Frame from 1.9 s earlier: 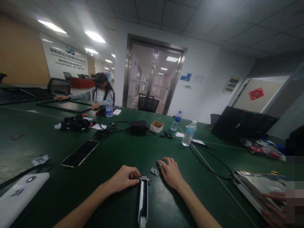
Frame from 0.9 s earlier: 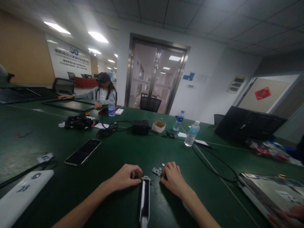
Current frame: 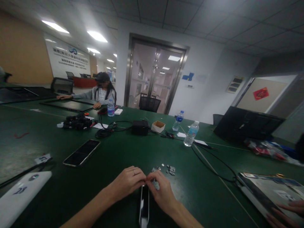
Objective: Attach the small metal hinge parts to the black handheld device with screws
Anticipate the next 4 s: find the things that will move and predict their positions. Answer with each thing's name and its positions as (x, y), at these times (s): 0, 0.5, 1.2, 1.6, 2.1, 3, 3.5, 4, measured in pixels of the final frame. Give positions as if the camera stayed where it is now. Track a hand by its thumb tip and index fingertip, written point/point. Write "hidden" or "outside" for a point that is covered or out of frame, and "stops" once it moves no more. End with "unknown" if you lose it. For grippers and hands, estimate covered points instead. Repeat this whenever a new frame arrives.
left hand: (144, 182)/(146, 182) (136, 179)/(138, 177) (136, 182)/(138, 181) (138, 183)/(140, 180) (139, 182)/(140, 180) (140, 182)/(142, 181) (141, 181)/(143, 181) (141, 178)/(142, 175)
right hand: (148, 181)/(147, 182) (155, 177)/(151, 178) (156, 182)/(154, 184) (155, 182)/(154, 184) (155, 182)/(154, 184) (154, 182)/(152, 183) (152, 182)/(150, 182) (158, 173)/(154, 170)

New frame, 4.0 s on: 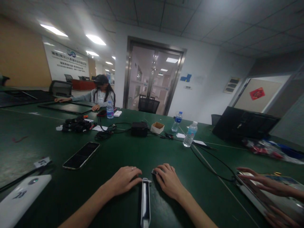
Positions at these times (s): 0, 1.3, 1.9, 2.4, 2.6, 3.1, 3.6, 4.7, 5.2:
small metal hinge plate: (154, 172) (134, 182) (136, 182) (136, 186) (136, 186) (136, 186) (136, 186) hidden hidden
small metal hinge plate: (172, 171) (172, 171) (172, 171) (170, 171) (170, 171) (169, 172) hidden (155, 185) (154, 185)
left hand: (141, 179)/(142, 176) (136, 176)/(136, 180) (137, 178)/(139, 176) (137, 184)/(138, 184) stops
right hand: (158, 174)/(154, 171) (154, 182)/(152, 183) (154, 182)/(152, 184) (169, 171)/(170, 168) (171, 172)/(171, 170) (171, 173)/(173, 172) (168, 172)/(169, 176) (157, 190)/(157, 187) (153, 194)/(156, 188)

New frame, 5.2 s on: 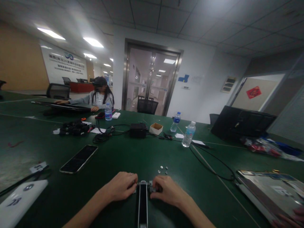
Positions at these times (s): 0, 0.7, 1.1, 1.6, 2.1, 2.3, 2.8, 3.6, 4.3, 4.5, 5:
small silver washer: (159, 171) hidden hidden hidden (158, 178) (153, 181) (150, 184) hidden hidden hidden hidden
right hand: (152, 197)/(155, 190) (160, 176)/(156, 176) (161, 177)/(159, 178) (162, 179)/(158, 179) (161, 179)/(157, 180) (156, 182)/(154, 184) (153, 185)/(150, 186) stops

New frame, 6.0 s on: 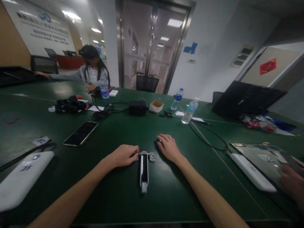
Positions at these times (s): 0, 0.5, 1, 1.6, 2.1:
small silver washer: (160, 140) (160, 141) (160, 142) (152, 145) hidden
left hand: (138, 156)/(137, 157) (139, 156)/(137, 156) (139, 156)/(137, 156) (140, 154)/(139, 152) (143, 155)/(144, 153)
right hand: (159, 143)/(157, 138) (163, 142)/(159, 142) (163, 142)/(159, 140) (155, 145)/(152, 145) (148, 153)/(145, 152)

